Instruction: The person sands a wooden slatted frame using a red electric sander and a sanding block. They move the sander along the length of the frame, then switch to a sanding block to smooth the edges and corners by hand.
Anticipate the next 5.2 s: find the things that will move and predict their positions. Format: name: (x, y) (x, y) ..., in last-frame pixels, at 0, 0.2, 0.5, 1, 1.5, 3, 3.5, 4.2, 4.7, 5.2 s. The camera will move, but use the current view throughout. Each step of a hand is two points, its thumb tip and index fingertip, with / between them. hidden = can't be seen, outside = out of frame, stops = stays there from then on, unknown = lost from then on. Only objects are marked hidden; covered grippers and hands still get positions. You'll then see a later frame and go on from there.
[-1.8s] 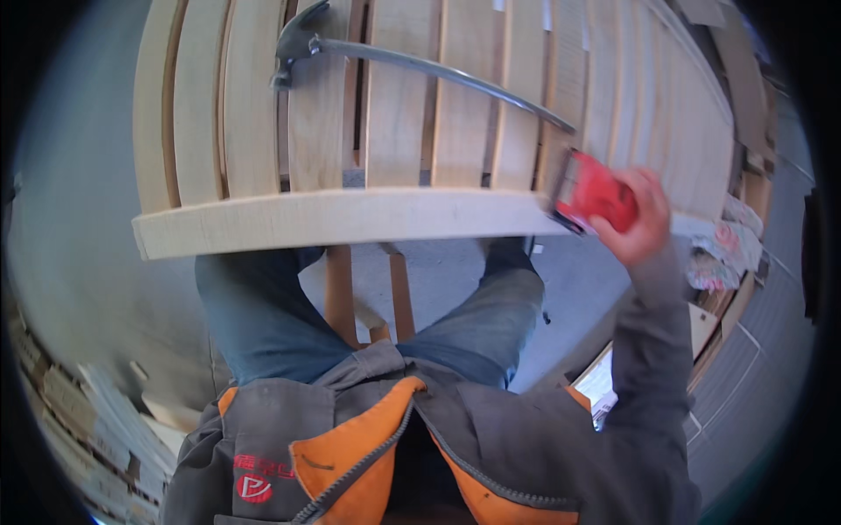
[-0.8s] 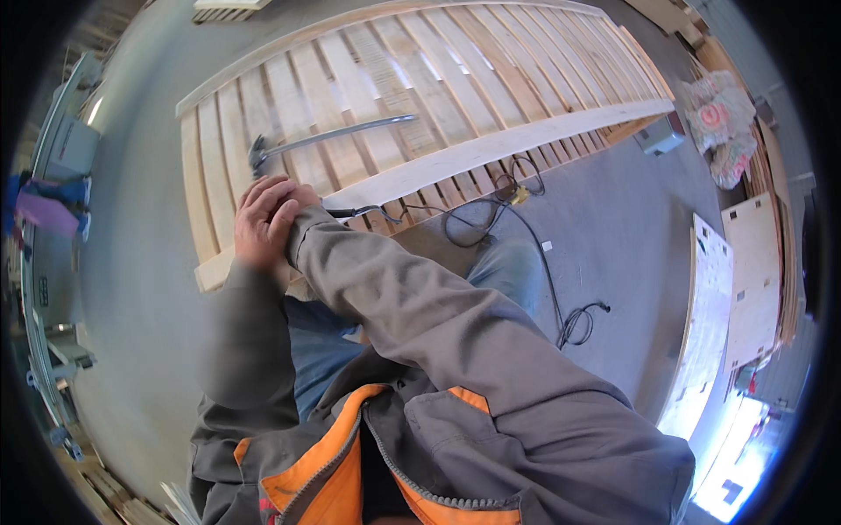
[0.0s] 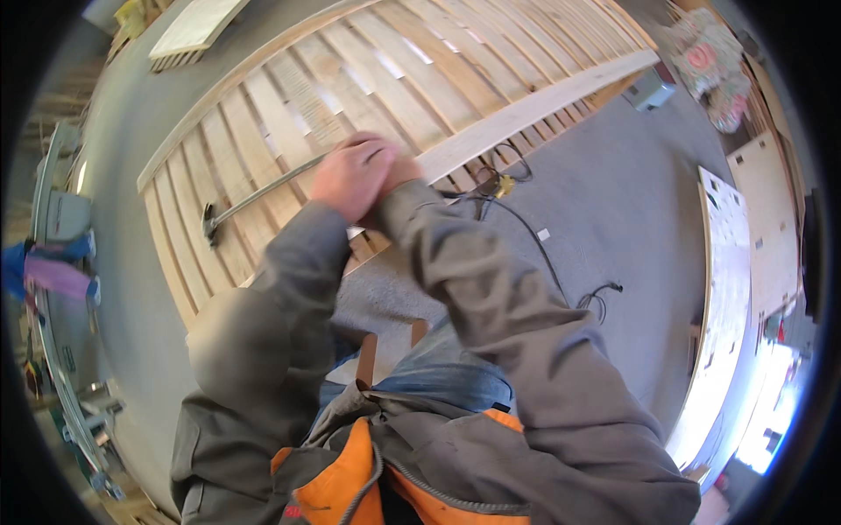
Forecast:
red electric sander: (374, 203) (419, 191) (423, 162) (331, 224) (263, 293) (300, 267) (418, 192) (339, 229) (269, 280) (213, 326)
left hand: (387, 153)/(391, 149) (446, 125)/(436, 135) (480, 130)/(469, 129) (337, 198)/(337, 192) (235, 273)/(238, 261) (276, 232)/(287, 224) (416, 134)/(419, 134) (305, 188)/(317, 180) (225, 249)/(236, 240) (175, 306)/(182, 296)
right hand: (361, 196)/(358, 171) (401, 172)/(397, 145) (434, 166)/(425, 139) (361, 227)/(340, 201) (265, 289)/(248, 271) (287, 270)/(284, 257) (413, 188)/(407, 161) (344, 223)/(336, 200) (272, 283)/(261, 252) (215, 327)/(205, 307)

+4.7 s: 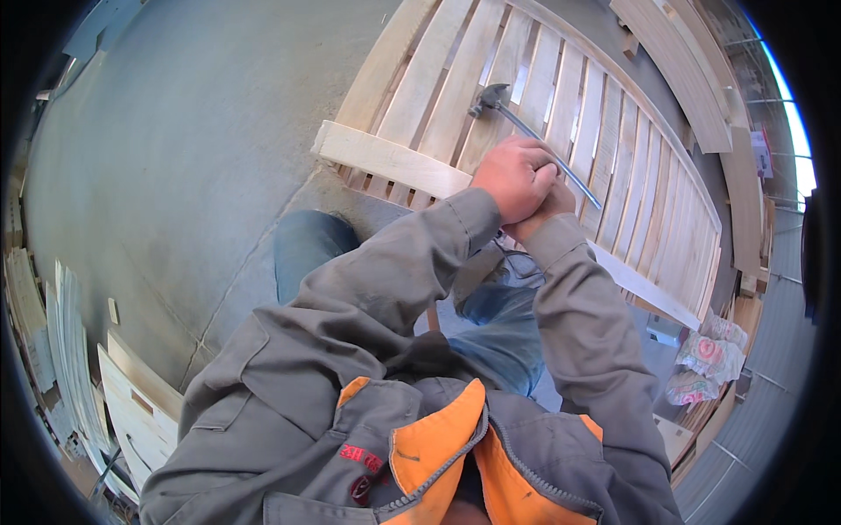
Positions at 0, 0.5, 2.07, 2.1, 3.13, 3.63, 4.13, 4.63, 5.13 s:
red electric sander: (513, 213) (413, 168) (576, 256) (581, 259) (535, 205) (437, 149) (344, 134) (415, 183) (530, 226)
left hand: (548, 168)/(551, 171) (430, 109)/(443, 113) (612, 231)/(611, 233) (617, 235)/(616, 238) (574, 159)/(572, 164) (459, 86)/(467, 93) (338, 51)/(355, 54) (420, 129)/(432, 129) (567, 202)/(568, 200)
right hand: (493, 207)/(504, 174) (395, 163)/(402, 133) (560, 242)/(574, 218) (565, 247)/(578, 222) (532, 205)/(531, 178) (433, 150)/(430, 123) (325, 128)/(337, 100) (388, 185)/(390, 145) (514, 223)/(521, 194)

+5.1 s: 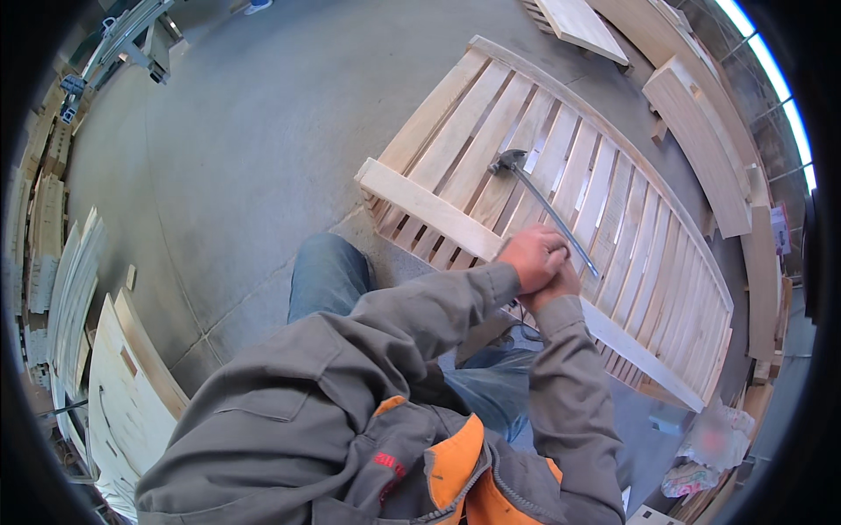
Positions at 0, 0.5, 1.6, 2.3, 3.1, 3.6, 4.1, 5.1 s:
red electric sander: (528, 276) (549, 284) (399, 194) (370, 195) (375, 183) (375, 193) (375, 180) (385, 180)
left hand: (561, 253)/(564, 253) (597, 289)/(598, 285) (415, 171)/(425, 167) (377, 147)/(390, 147) (381, 123)/(395, 124) (375, 130)/(389, 129) (375, 117)/(389, 119) (386, 124)/(400, 125)
right hand: (516, 274)/(526, 249) (589, 283)/(571, 271) (405, 210)/(402, 183) (367, 183)/(370, 158) (369, 179)/(378, 148) (366, 176)/(371, 149) (371, 176)/(381, 149) (380, 178)/(384, 150)

